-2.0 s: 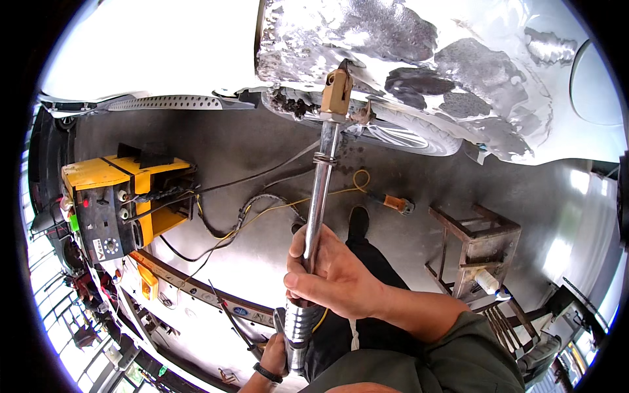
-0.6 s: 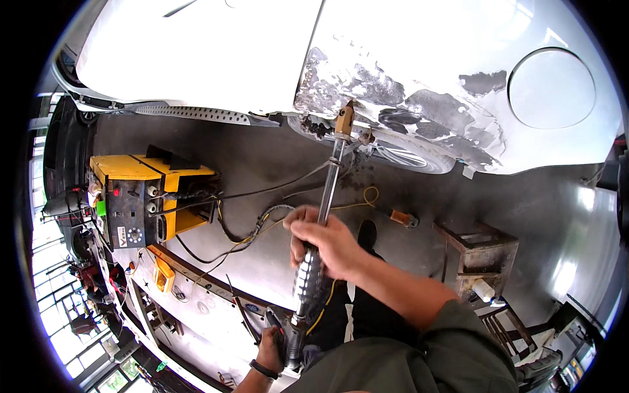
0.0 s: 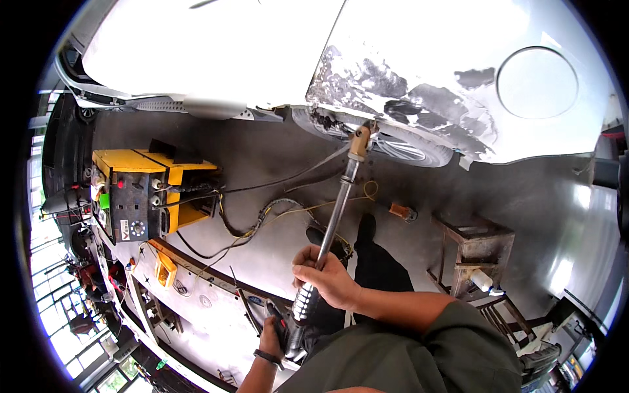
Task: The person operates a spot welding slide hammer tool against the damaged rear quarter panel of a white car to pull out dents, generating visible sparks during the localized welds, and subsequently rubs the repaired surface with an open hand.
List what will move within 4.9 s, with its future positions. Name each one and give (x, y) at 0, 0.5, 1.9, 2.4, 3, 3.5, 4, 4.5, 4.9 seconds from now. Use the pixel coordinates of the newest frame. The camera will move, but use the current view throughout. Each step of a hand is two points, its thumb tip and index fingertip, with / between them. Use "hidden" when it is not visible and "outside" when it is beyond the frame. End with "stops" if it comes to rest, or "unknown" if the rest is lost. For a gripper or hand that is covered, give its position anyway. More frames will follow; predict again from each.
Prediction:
spot welding slide hammer: (328, 236) (187, 280) (139, 232) (138, 238) (134, 226) (133, 214) stops
left hand: (272, 315)/(289, 313) (271, 259)/(291, 245) (218, 253)/(243, 261) (217, 256)/(242, 265) (213, 245)/(245, 257) (210, 240)/(241, 254) (203, 241)/(236, 253) (203, 235)/(233, 250) (212, 240)/(241, 252)
right hand: (293, 270)/(293, 265) outside unknown

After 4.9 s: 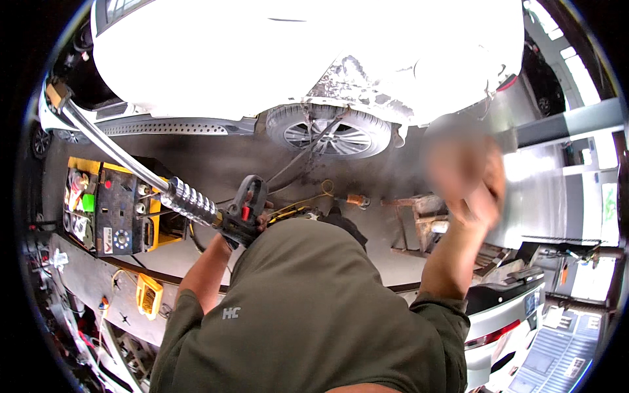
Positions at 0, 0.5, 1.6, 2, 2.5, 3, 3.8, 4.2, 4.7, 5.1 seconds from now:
spot welding slide hammer: (152, 180) (195, 179) (331, 184) (336, 184) (333, 179) (337, 179) (334, 173) (333, 175) stops
left hand: (245, 196)/(269, 206) (268, 201)/(287, 204) (332, 275)/(328, 269) (324, 273)/(330, 274) (333, 275)/(328, 270) (318, 270)/(327, 273) (327, 262)/(327, 265) (310, 279)/(318, 279) (323, 285)/(317, 279) (319, 284)/(319, 281)
right hand: (481, 187)/(471, 182) (300, 192)/(278, 135) (327, 168)/(325, 179) (329, 170)/(328, 181) (325, 169)/(323, 178) (330, 167)/(328, 178) (330, 164)/(326, 177) stops

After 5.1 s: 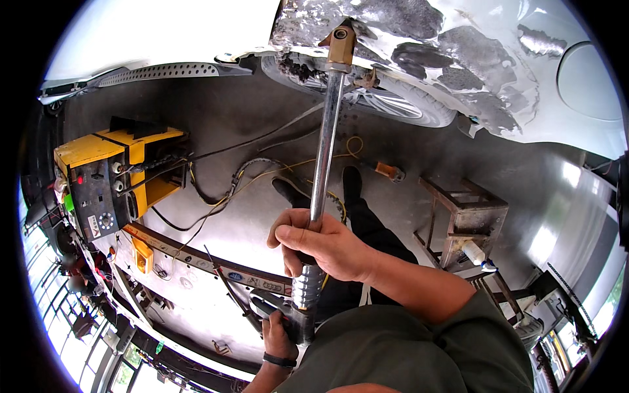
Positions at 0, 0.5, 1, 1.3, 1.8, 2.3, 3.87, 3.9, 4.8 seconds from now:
spot welding slide hammer: (319, 189) (300, 195) (288, 244) (294, 213) (301, 212) (299, 218) (303, 221) (304, 221) (298, 219)
left hand: (283, 318)/(285, 312) (242, 327)/(265, 316) (206, 362)/(227, 353) (238, 347)/(254, 337) (246, 345)/(261, 341) (242, 352)/(258, 340) (242, 348)/(258, 339) stops
right hand: (282, 229)/(274, 247) (263, 227)/(242, 229) (230, 325)/(223, 325) (249, 267)/(242, 273) (257, 264)/(250, 269) (261, 259)/(247, 267) (265, 272)/(255, 277) (265, 272)/(255, 276) (260, 274)/(252, 278)

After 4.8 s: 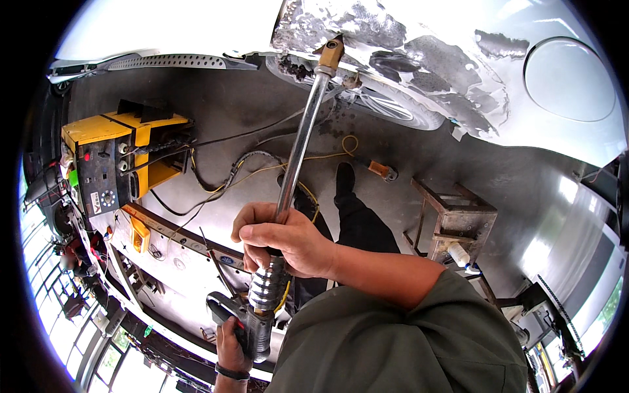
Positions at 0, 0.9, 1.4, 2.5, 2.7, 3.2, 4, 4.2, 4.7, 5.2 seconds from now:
spot welding slide hammer: (285, 200) (285, 199) (285, 201) (268, 225) (271, 237) (293, 208) (300, 206) (299, 206) (292, 222) (295, 205)
left hand: (227, 318)/(243, 310) (233, 318)/(251, 313) (234, 322)/(250, 318) (201, 349)/(224, 338) (187, 357)/(215, 347) (223, 322)/(243, 314) (235, 318)/(254, 313) (232, 319)/(249, 316) (219, 325)/(243, 314) (224, 313)/(249, 306)
right hand: (243, 233)/(237, 239) (243, 232)/(239, 238) (244, 230)/(238, 234) (283, 105)/(242, 101) (223, 279)/(208, 281) (250, 235)/(245, 238) (262, 234)/(256, 239) (262, 233)/(248, 233) (314, 106)/(277, 98) (253, 232)/(246, 233)

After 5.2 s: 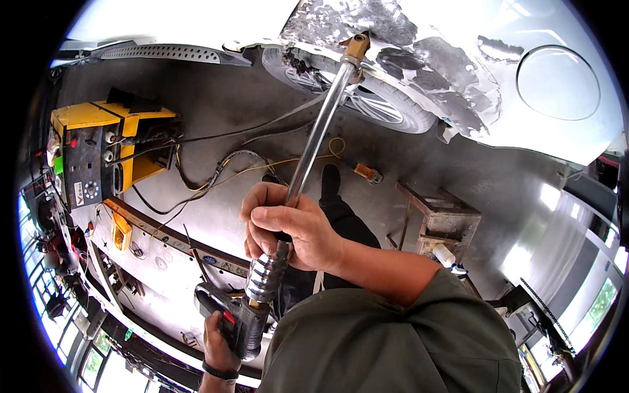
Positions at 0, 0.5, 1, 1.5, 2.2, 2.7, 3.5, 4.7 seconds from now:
spot welding slide hammer: (293, 195) (290, 194) (277, 202) (267, 207) (275, 193) (276, 191) (270, 190) (269, 194)
left hand: (212, 311)/(239, 304) (219, 316)/(233, 310) (195, 317)/(227, 311) (185, 324)/(208, 316) (202, 310)/(226, 307) (206, 308)/(223, 310) (211, 311)/(229, 312) (194, 320)/(218, 319)
right hand: (257, 215)/(248, 217) (256, 215)/(242, 216) (326, 52)/(286, 53) (230, 238)/(213, 234) (246, 207)/(222, 203) (246, 210)/(222, 206) (247, 204)/(221, 197) (238, 201)/(224, 209)

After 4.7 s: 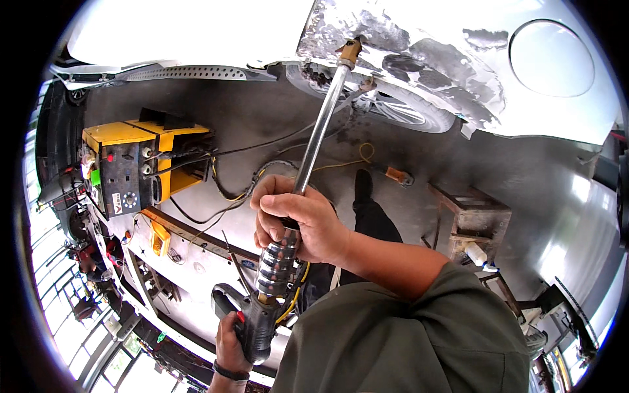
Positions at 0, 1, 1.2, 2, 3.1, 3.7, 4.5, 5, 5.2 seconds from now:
spot welding slide hammer: (297, 195) (290, 194) (291, 195) (299, 189) (307, 199) (301, 187) (307, 191) (307, 179) (326, 186)
left hand: (228, 312)/(251, 312) (220, 308)/(250, 303) (219, 308)/(247, 303) (234, 301)/(251, 301) (234, 302)/(261, 300) (244, 299)/(263, 299) (242, 294)/(270, 290) (236, 288)/(247, 285) (280, 281)/(297, 286)
right hand: (268, 198)/(256, 205) (266, 195)/(253, 194) (275, 155)/(254, 160) (268, 204)/(266, 203) (274, 211)/(265, 216) (269, 199)/(262, 204) (281, 199)/(275, 196) (295, 176)/(299, 159) (306, 196)/(313, 181)

